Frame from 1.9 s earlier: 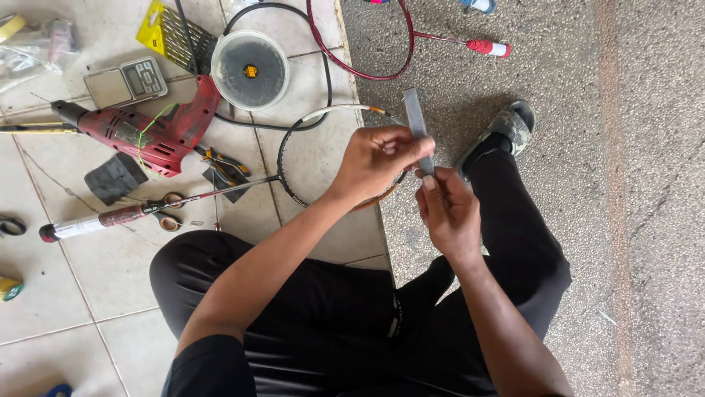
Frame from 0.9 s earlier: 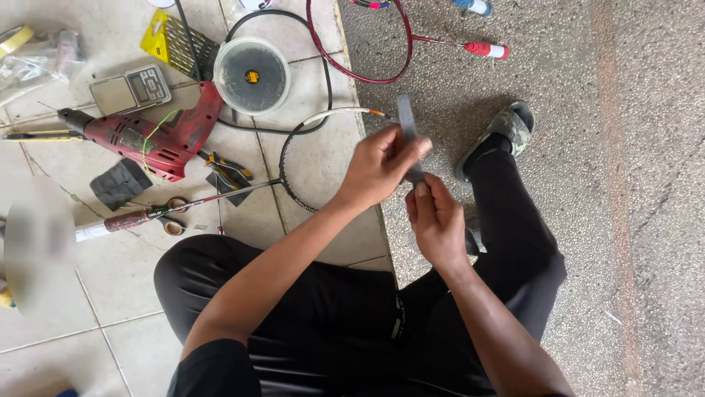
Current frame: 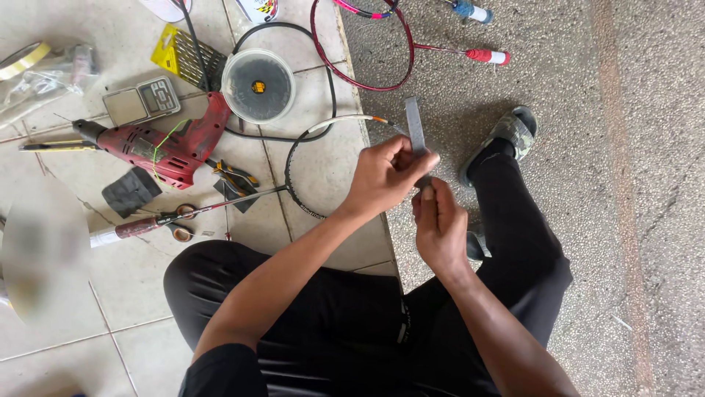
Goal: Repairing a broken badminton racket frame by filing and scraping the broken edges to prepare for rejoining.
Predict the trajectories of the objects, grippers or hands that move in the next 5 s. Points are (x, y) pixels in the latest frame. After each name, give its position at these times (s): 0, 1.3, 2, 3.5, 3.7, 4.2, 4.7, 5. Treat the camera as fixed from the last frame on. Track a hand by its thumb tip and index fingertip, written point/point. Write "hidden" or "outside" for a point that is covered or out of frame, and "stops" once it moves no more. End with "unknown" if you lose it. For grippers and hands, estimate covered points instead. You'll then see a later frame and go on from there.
flat metal file with blue handle: (422, 172) (421, 177) (412, 181) (449, 174) (443, 176) (445, 161) stops
left hand: (436, 157)/(422, 162) (419, 131)/(415, 166) (410, 121)/(402, 143) (422, 164)/(422, 100) (417, 144)/(415, 90) (389, 123)/(399, 113) (414, 140)/(421, 129) (403, 139)/(413, 144)
right hand: (430, 192)/(415, 186) (430, 193)/(414, 187) (422, 203)/(404, 195) (452, 187)/(434, 183) (447, 190)/(431, 182) (450, 176)/(455, 160) (445, 178)/(456, 160) (442, 179)/(454, 161)

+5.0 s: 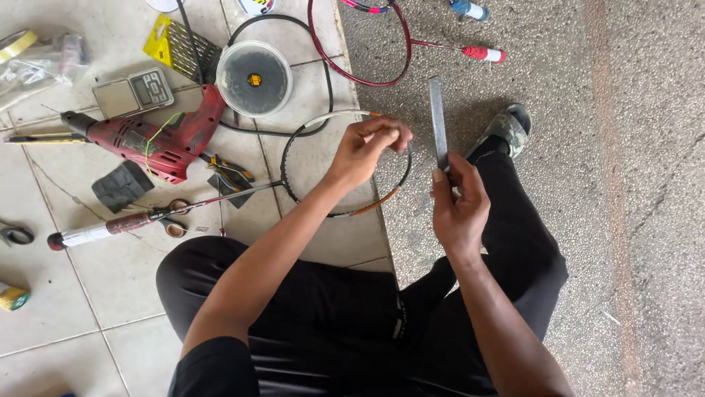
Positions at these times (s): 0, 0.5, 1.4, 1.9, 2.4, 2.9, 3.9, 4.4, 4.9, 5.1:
flat metal file with blue handle: (442, 154) (426, 159) (414, 165) (398, 168) (414, 167) (409, 167) (408, 167) (417, 161) (410, 165) (415, 160)
left hand: (400, 133)/(410, 138) (428, 151)/(425, 137) (410, 123)/(397, 95) (382, 97)/(381, 119) (417, 138)/(409, 121) (402, 113)/(402, 126) (404, 120)/(402, 131) (428, 158)/(423, 131) (411, 121)/(413, 142) (419, 149)/(419, 142)
right hand: (439, 173)/(451, 155) (423, 177)/(435, 161) (413, 185)/(423, 171) (401, 194)/(410, 179) (415, 184)/(424, 171) (410, 185)/(420, 172) (401, 185)/(415, 166) (419, 176)/(409, 173) (415, 182)/(402, 180) (421, 176)/(407, 172)

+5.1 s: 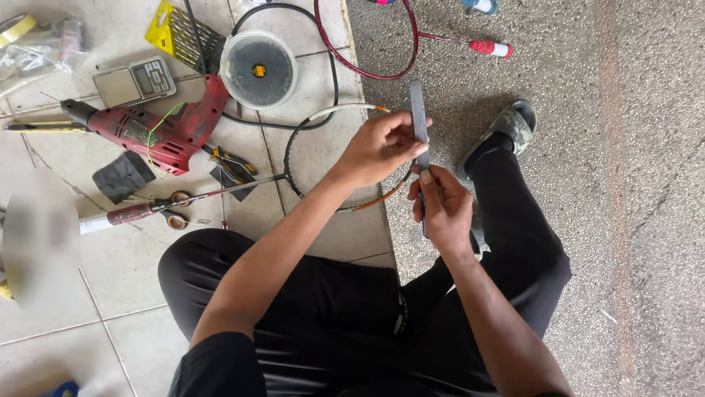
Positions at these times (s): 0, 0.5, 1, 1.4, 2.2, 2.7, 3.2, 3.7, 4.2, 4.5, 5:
flat metal file with blue handle: (422, 158) (425, 161) (390, 168) (347, 195) (348, 199) (348, 199) (346, 194) (404, 182) (435, 135) (444, 131) (439, 137)
black, white and orange badminton racket: (282, 176) (282, 176) (282, 176) (282, 176) (282, 176) (282, 176) (282, 176) (282, 176) (292, 174) (296, 185) (320, 208)
left hand: (427, 147)/(427, 140) (357, 86)/(417, 116) (344, 68)/(362, 104) (368, 99)/(352, 44) (390, 100)/(385, 60) (368, 84)/(362, 43) (344, 100)/(327, 45) (336, 76)/(344, 77) (404, 136)/(396, 122) (398, 133)/(394, 128) (384, 124)/(394, 122)
right hand: (427, 174)/(413, 170) (427, 177)/(414, 172) (392, 198)/(399, 182) (347, 203)/(351, 189) (531, 152)/(540, 76) (481, 153)/(512, 75) (343, 218)/(372, 212) (418, 199)/(413, 205) (419, 159)/(433, 163) (434, 153)/(443, 162) (419, 157)/(428, 162)

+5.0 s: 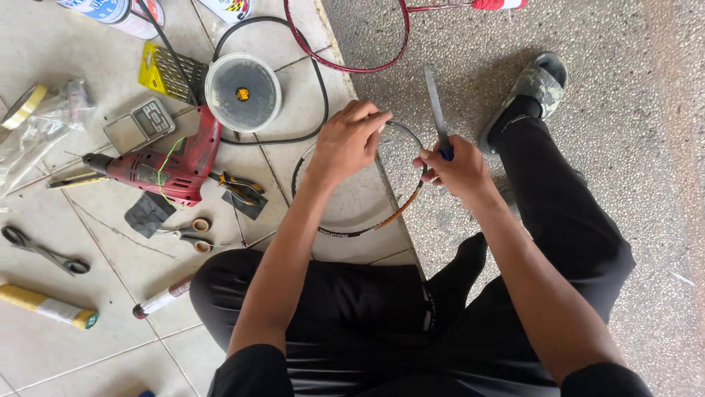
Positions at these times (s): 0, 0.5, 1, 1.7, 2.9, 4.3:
flat metal file with blue handle: (441, 127) (436, 132) (489, 183) outside outside outside
black, white and orange badminton racket: (319, 228) (321, 229) (317, 154) outside outside (585, 268)
left hand: (378, 125)/(388, 121) (382, 126)/(390, 124) (491, 135)/(488, 143) outside outside/(664, 372) (300, 27)/(287, 11)
right hand: (421, 152)/(433, 154) (417, 152)/(426, 155) (482, 169)/(480, 166) outside outside (579, 173)/(660, 212)

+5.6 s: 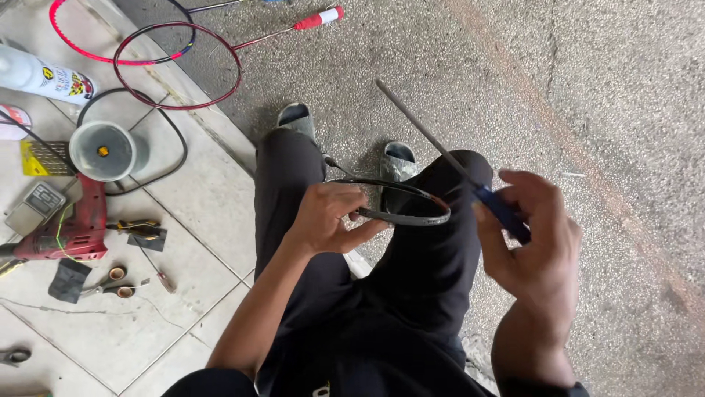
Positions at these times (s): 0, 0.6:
flat metal file with blue handle: (457, 167) (512, 219)
left hand: (385, 221)/(351, 220) (408, 249)/(389, 230)
right hand: (482, 204)/(507, 180) (585, 300)/(573, 268)

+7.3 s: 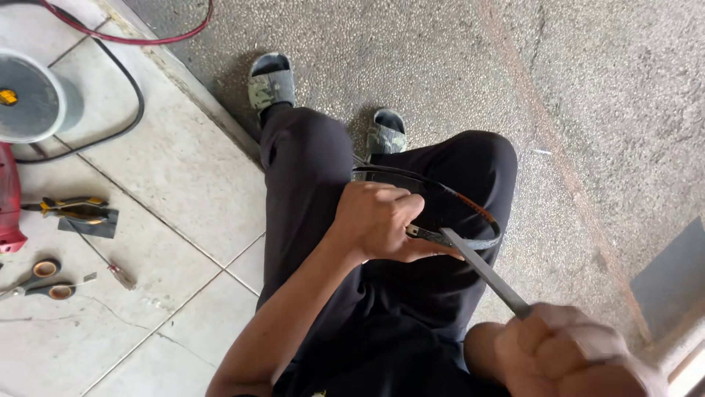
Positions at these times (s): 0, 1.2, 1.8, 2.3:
flat metal file with blue handle: (507, 294) (522, 269) (507, 245) (562, 276)
black, white and orange badminton racket: (402, 176) (418, 168) (421, 170) (430, 169)
right hand: (504, 299)/(498, 305) (555, 346)/(603, 360) outside/(672, 379) (602, 354)/(629, 361)

